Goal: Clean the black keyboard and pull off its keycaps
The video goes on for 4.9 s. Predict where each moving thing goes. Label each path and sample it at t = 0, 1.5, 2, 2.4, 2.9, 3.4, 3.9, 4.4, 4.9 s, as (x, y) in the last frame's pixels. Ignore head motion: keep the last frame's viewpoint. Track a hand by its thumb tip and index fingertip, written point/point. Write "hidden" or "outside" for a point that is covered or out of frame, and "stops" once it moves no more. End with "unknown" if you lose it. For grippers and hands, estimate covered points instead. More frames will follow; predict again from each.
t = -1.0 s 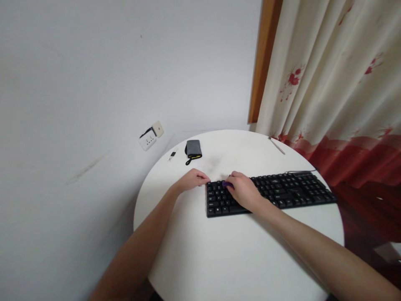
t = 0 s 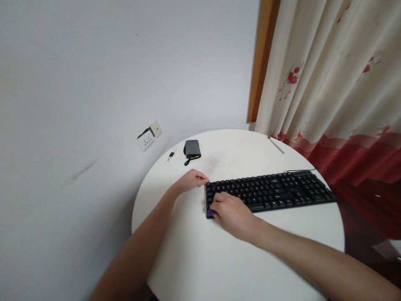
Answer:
purple cleaning cloth: (212, 213) (226, 190) (225, 198) (232, 182) (211, 220) (226, 181) (218, 192) (223, 180) (205, 214)
black keyboard: (270, 193) (268, 194) (269, 194) (268, 194) (264, 193) stops
right hand: (215, 211)/(213, 214) (226, 189)/(224, 191) (222, 193)/(223, 198) (233, 181)/(231, 182) (210, 220)/(205, 222) (228, 182)/(223, 183) (219, 192)/(214, 195) (226, 187)/(220, 188) (210, 219)/(204, 223)

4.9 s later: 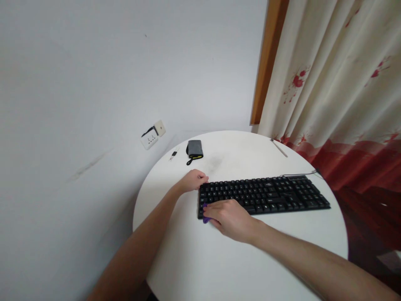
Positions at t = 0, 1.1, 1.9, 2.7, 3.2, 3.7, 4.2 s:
purple cleaning cloth: (206, 214) (224, 201) (231, 184) (227, 197) (225, 203) (234, 184) (224, 204)
right hand: (211, 219)/(204, 223) (224, 201)/(220, 203) (232, 184)/(228, 186) (226, 195)/(222, 197) (230, 199)/(226, 202) (236, 185)/(229, 186) (227, 204)/(224, 207)

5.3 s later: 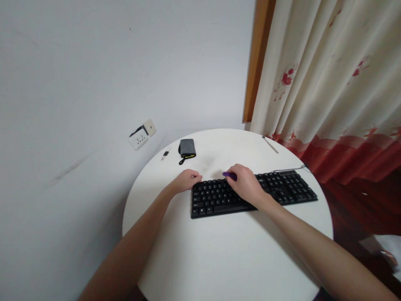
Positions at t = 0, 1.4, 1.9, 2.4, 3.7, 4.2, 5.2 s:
purple cleaning cloth: (230, 175) (222, 186) (224, 186) (230, 177) (219, 206) (213, 206) (208, 207)
right hand: (228, 177)/(227, 179) (222, 187)/(220, 189) (225, 187)/(223, 188) (230, 179)/(229, 181) (220, 208)/(217, 212) (215, 207)/(213, 209) (213, 218)/(206, 210)

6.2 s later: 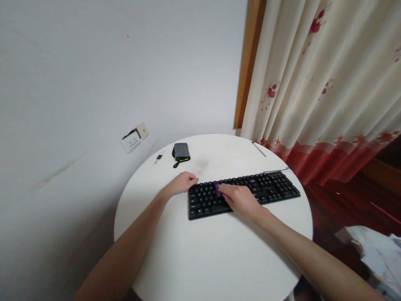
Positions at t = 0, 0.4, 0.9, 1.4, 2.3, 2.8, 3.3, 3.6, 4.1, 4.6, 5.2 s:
purple cleaning cloth: (218, 190) (214, 208) (224, 184) (231, 183) (218, 211) (239, 179) (220, 210) (247, 171) (225, 198) (252, 169) (221, 208)
right hand: (224, 195)/(216, 192) (223, 207)/(213, 204) (231, 189)/(222, 185) (238, 183)/(231, 180) (225, 210)/(214, 208) (243, 181)/(237, 177) (228, 208)/(217, 206) (249, 173)/(246, 168) (232, 202)/(221, 199) (254, 170)/(251, 165) (228, 212)/(216, 212)

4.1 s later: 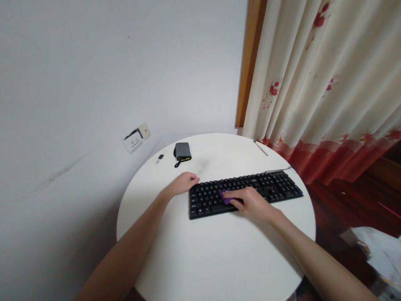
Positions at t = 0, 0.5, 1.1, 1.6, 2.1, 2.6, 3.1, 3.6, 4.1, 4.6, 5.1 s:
purple cleaning cloth: (226, 197) (253, 168) (221, 207) (252, 170) (225, 201) (252, 170) (229, 198) (260, 177) (238, 203) (259, 170) (236, 206)
right hand: (232, 201)/(221, 198) (255, 169)/(252, 164) (228, 211)/(216, 211) (254, 172)/(250, 168) (232, 204)/(222, 203) (253, 172)/(249, 168) (236, 204)/(226, 199) (261, 173)/(257, 170) (243, 209)/(232, 203) (261, 171)/(257, 168) (243, 213)/(232, 205)

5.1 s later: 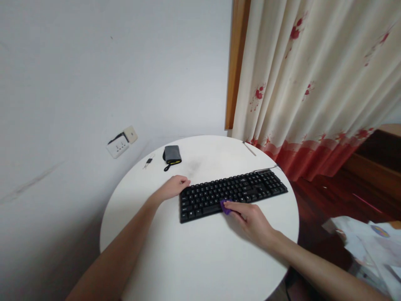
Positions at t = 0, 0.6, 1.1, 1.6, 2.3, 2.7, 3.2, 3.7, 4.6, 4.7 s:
purple cleaning cloth: (226, 207) (239, 175) (224, 218) (241, 175) (263, 167) (239, 191) (255, 176) (251, 198) (263, 198) (269, 199)
right hand: (233, 213)/(222, 206) (244, 178)/(237, 174) (232, 221)/(221, 216) (246, 177)/(239, 174) (264, 167)/(261, 163) (245, 196)/(236, 192) (257, 172)/(251, 170) (260, 204)/(249, 199) (271, 200)/(261, 197) (273, 193)/(263, 190)

